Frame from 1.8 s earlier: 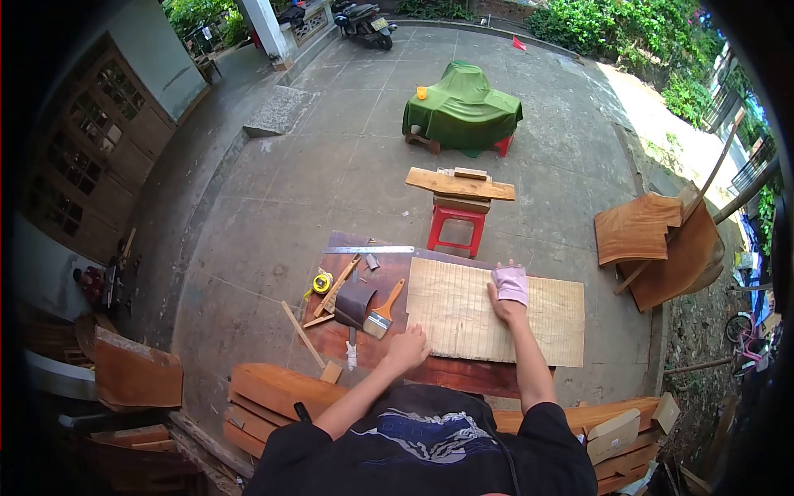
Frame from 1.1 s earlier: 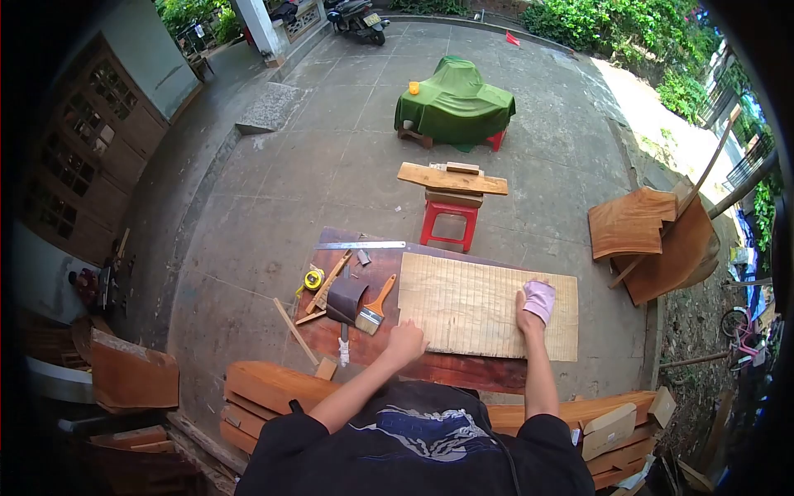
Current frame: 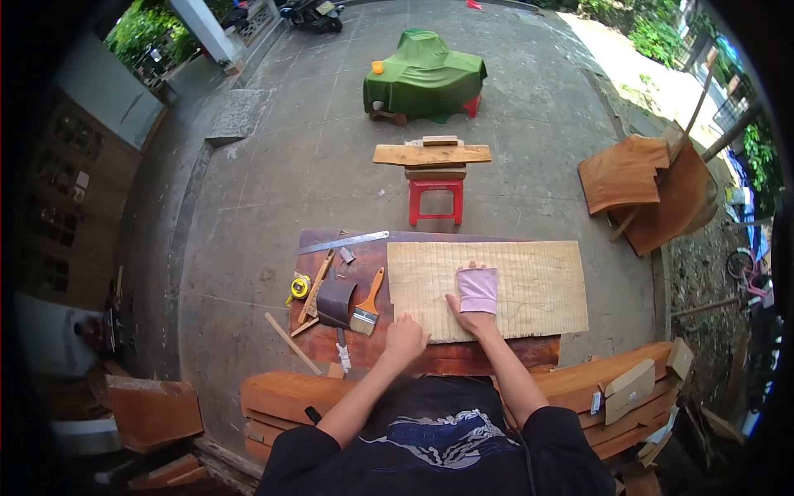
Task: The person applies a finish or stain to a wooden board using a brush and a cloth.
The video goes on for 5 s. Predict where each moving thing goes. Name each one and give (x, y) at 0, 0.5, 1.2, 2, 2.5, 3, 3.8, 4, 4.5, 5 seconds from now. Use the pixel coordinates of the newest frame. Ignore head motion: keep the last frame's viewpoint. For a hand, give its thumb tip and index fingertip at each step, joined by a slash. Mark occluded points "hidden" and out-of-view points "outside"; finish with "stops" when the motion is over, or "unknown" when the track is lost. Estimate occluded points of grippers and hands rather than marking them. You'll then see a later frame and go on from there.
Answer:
pink cloth: (478, 290) (443, 306) (466, 254) (531, 283) (559, 326) (546, 323) (463, 312) (552, 285) (521, 243) (508, 286)
left hand: (428, 336)/(413, 332) (424, 346)/(416, 321) (422, 347)/(413, 321) (417, 340)/(412, 322) (411, 338)/(414, 322) (407, 337)/(409, 297) (408, 338)/(401, 288) (408, 337)/(398, 287) unknown
right hand: (448, 299)/(462, 268) (447, 297)/(464, 271) (440, 255)/(451, 233) (505, 267)/(533, 263) (540, 307)/(568, 305) (519, 310)/(546, 299) (436, 316)/(450, 288) (528, 265)/(554, 256) (501, 238)/(512, 218) (483, 294)/(492, 268)

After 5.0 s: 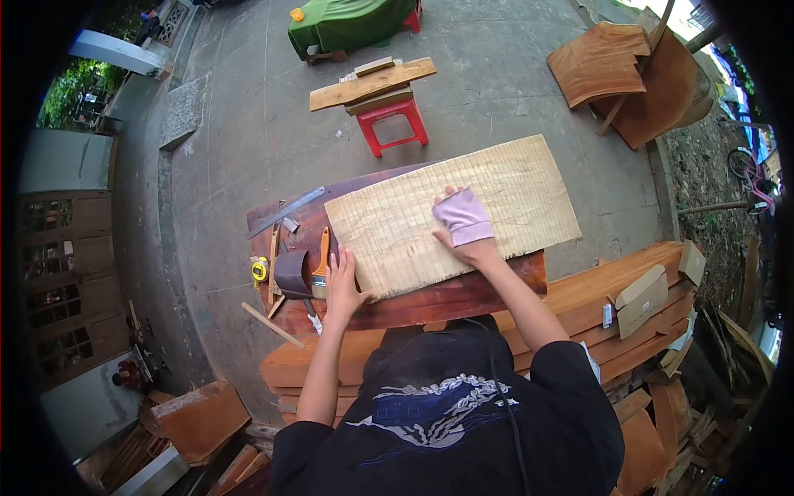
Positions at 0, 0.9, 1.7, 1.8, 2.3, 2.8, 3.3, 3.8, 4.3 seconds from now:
pink cloth: (464, 217) (558, 225) (417, 248) (385, 267) (441, 189) (536, 152) (526, 206) (433, 268) (399, 276)
right hand: (435, 233)/(439, 200) (524, 205)/(556, 198) (383, 256)/(405, 223) (362, 280)/(368, 247) (405, 197)/(427, 163) (508, 137)/(534, 125) (497, 206)/(511, 182) (413, 291)/(405, 261) (382, 305)/(376, 274)

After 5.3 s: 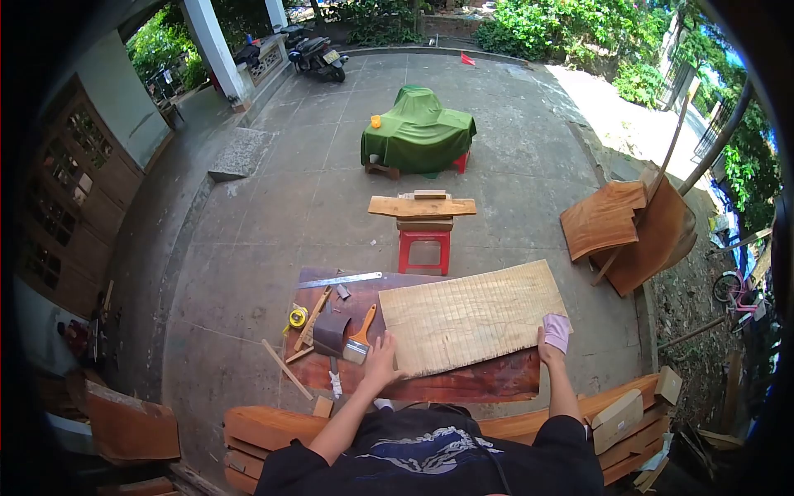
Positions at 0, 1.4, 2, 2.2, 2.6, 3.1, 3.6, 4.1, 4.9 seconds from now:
pale wooden board: (475, 320) (497, 325) (491, 322) (490, 331) (475, 345) stops
pink cloth: (556, 331) (613, 318) (596, 340) (590, 347) (571, 350) (563, 325) (539, 320) (437, 314) (550, 317)
left hand: (405, 375)/(392, 334) (396, 323)/(385, 303) (386, 315)/(384, 305) (399, 314)/(391, 308) (408, 326)/(384, 322) (409, 347)/(383, 328) (407, 373)/(388, 333) (409, 373)/(384, 334) (399, 385)/(385, 335)
right hand: (540, 330)/(551, 314) (628, 321)/(606, 310) (597, 330)/(591, 321) (592, 330)/(585, 326) (567, 336)/(562, 340) (553, 309)/(565, 313) (520, 316)/(534, 309) (419, 323)/(422, 302) (532, 301)/(545, 305)

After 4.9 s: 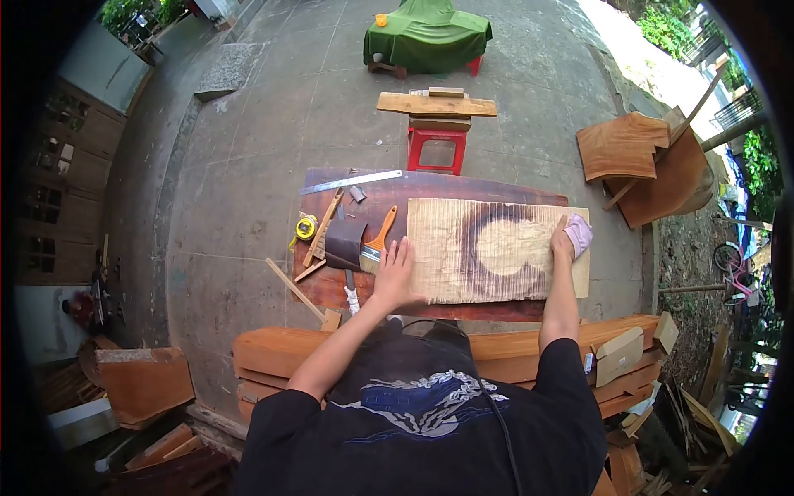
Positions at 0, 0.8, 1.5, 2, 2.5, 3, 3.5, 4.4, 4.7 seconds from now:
pink cloth: (578, 236) (495, 262) (482, 281) (499, 210) (580, 218) (564, 227) (477, 251) (498, 281) (572, 270)
left hand: (424, 301)/(409, 243) (404, 299)/(409, 242) (398, 296)/(410, 242) (400, 300)/(409, 246) (400, 283)/(410, 245) (400, 285)/(409, 245) (401, 297)/(408, 247) stops
right hand: (562, 216)/(572, 222) (465, 257)/(494, 243) (454, 292)/(464, 264) (469, 212)/(489, 188) (556, 202)/(575, 194) (544, 215)/(559, 205) (455, 264)/(458, 239) (467, 283)/(493, 261) (555, 265)/(565, 257)

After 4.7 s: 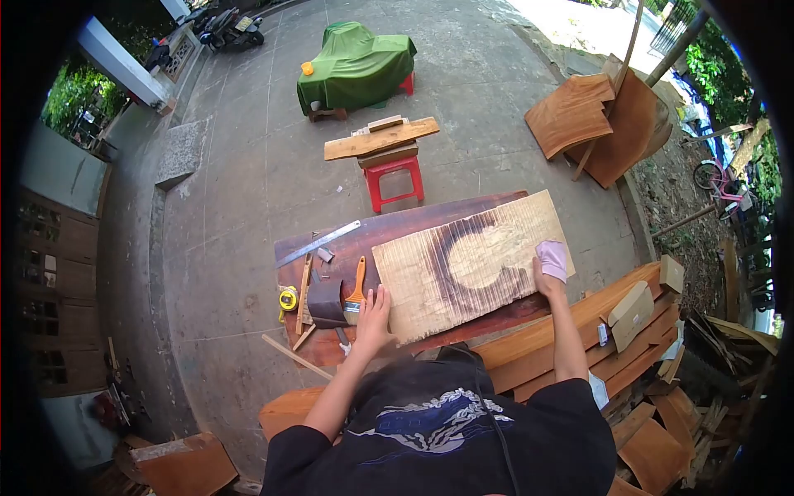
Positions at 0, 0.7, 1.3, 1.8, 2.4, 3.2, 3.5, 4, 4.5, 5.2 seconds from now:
pink cloth: (552, 259) (536, 204) (511, 211) (422, 242) (470, 302) (527, 216) (481, 219) (523, 248) (563, 258) (452, 221)
right hand: (533, 260)/(542, 248) (515, 200)/(528, 181) (489, 210)/(501, 192) (401, 257)/(402, 232) (445, 308)/(458, 283) (506, 220)/(514, 207) (459, 221)/(466, 203) (497, 247)/(514, 234) (541, 246)/(559, 244) (422, 232)/(432, 211)

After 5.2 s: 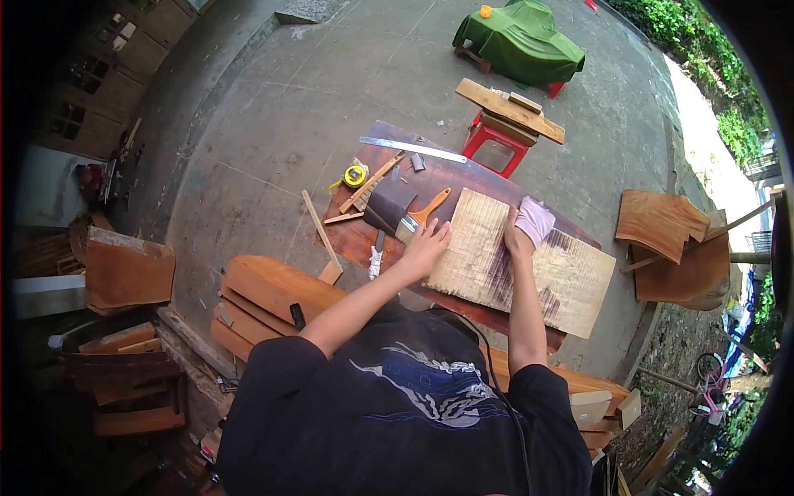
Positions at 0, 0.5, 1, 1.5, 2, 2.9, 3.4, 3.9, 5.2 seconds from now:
pink cloth: (535, 221) (596, 273) (482, 267) (470, 256) (427, 182) (427, 174) stops
orange-handled paintbrush: (418, 217) (418, 217) (418, 217) (418, 217) (418, 217) (453, 226) (566, 303) (495, 288) (495, 285)
left hand: (427, 267)/(450, 228) (425, 273)/(449, 231) (463, 264)/(462, 257) (450, 237)/(446, 233) (411, 168)/(402, 161) (459, 234)/(455, 224) (459, 273)/(460, 254) (447, 280)/(449, 260) (437, 288)/(443, 266)
right hand: (511, 209)/(528, 199) (585, 252)/(594, 260) (471, 267)/(458, 260) (477, 292)/(474, 272) (514, 285)/(512, 282) (503, 283)/(504, 273) (581, 303)/(578, 303) (521, 281)/(519, 276) (505, 290)/(503, 285)

